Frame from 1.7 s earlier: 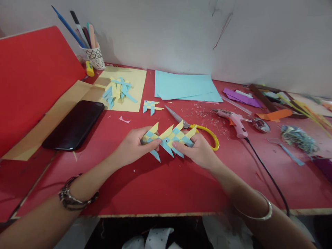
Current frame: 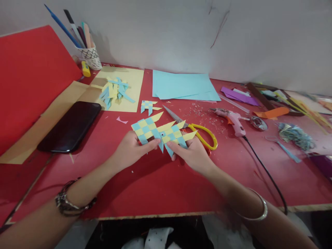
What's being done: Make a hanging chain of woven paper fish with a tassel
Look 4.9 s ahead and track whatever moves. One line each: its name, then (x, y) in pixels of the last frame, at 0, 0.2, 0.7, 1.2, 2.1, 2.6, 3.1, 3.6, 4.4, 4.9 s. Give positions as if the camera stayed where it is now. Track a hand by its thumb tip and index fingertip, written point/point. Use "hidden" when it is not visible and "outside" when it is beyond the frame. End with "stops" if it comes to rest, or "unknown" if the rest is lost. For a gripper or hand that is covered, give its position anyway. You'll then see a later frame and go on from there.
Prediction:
joined pair of blue and yellow woven paper fish: (162, 135) (162, 135) (162, 136) (162, 138) (162, 138) (162, 138) (162, 140) (162, 146) stops
left hand: (159, 140)/(155, 144) (159, 140)/(153, 149) (160, 140)/(153, 150) (158, 133)/(153, 138) (155, 133)/(151, 139) (155, 133)/(152, 139) (155, 133)/(155, 131) (158, 140)/(151, 146) stops
right hand: (166, 143)/(170, 152) (166, 143)/(170, 152) (167, 142)/(170, 147) (169, 140)/(167, 144) (169, 140)/(168, 144) (169, 139)/(172, 148) (169, 140)/(167, 143) (165, 146)/(167, 151) stops

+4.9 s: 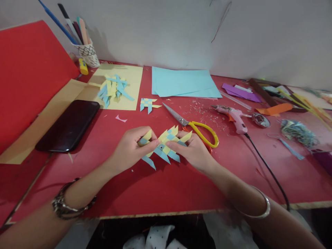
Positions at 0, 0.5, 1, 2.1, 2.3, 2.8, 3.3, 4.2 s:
left hand: (159, 139)/(150, 147) (158, 139)/(152, 146) (160, 145)/(156, 145) (146, 123)/(147, 125) (145, 123)/(146, 124) (148, 126)/(152, 127) (149, 131)/(144, 137) (134, 110)/(126, 126)
right hand: (165, 143)/(167, 148) (165, 142)/(165, 145) (168, 139)/(172, 143) (168, 139)/(167, 139) (168, 140)/(167, 140) (169, 138)/(169, 141) stops

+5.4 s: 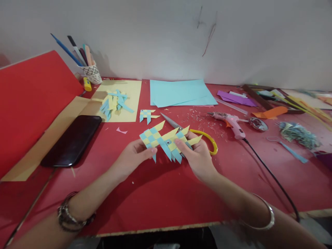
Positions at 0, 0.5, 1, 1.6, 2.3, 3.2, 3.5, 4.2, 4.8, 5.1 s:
joined pair of blue and yellow woven paper fish: (167, 142) (160, 142) (162, 144) (161, 146) (160, 147) (159, 146) (160, 145) stops
left hand: (160, 147)/(160, 143) (159, 145)/(159, 143) (161, 150)/(162, 144) (161, 151)/(164, 145) (162, 151)/(166, 145) (160, 147)/(158, 147) (157, 142)/(157, 141) (128, 124)/(125, 135) (122, 124)/(123, 135) (125, 125)/(127, 129)
right hand: (175, 140)/(175, 142) (166, 149)/(166, 151) (165, 151)/(172, 157) (165, 151)/(174, 158) (164, 151)/(165, 151) (163, 152)/(166, 153) (165, 151)/(164, 149) (167, 150)/(172, 154) (167, 149)/(171, 152) (167, 149)/(169, 151)

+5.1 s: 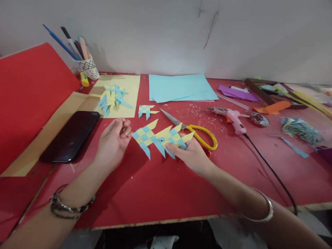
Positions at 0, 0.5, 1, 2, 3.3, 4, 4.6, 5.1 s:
joined pair of blue and yellow woven paper fish: (161, 140) (161, 140) (160, 141) (160, 141) (158, 151) stops
left hand: (123, 120)/(125, 125) (130, 120)/(124, 127) (125, 119)/(124, 128) (127, 119)/(129, 125) (158, 148)/(151, 151) (157, 146)/(150, 151) (142, 129)/(140, 129) (132, 122)/(130, 123)
right hand: (166, 145)/(168, 147) (165, 145)/(166, 144) (165, 145)/(169, 149) (165, 145)/(166, 146) (162, 151)/(168, 154) stops

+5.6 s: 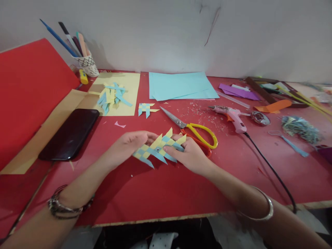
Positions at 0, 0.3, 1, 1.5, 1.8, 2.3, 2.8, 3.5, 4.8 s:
left hand: (151, 135)/(155, 138) (157, 149)/(152, 151) (159, 146)/(154, 148) (159, 146)/(154, 147) (158, 145)/(153, 145) (157, 143)/(152, 145) (153, 136)/(152, 143) (139, 124)/(150, 138) (144, 126)/(147, 139)

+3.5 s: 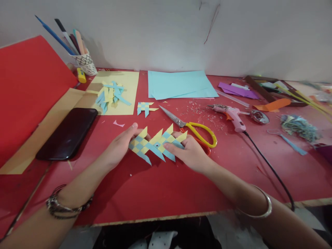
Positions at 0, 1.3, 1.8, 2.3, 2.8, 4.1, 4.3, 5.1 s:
joined pair of blue and yellow woven paper fish: (157, 145) (157, 144) (158, 143) (158, 143) (158, 147) (159, 144) (161, 145) (159, 155)
left hand: (137, 123)/(149, 137) (143, 125)/(146, 138) (138, 123)/(131, 134) (129, 118)/(126, 121) (156, 148)/(154, 151) (155, 144)/(153, 146) (153, 144)/(159, 144) (149, 145)/(157, 153)
right hand: (163, 144)/(164, 148) (163, 145)/(163, 148) (165, 143)/(166, 149) (165, 143)/(167, 149) (162, 147)/(167, 151) (164, 144)/(171, 151) (167, 146)/(165, 148) (168, 151)/(168, 159)

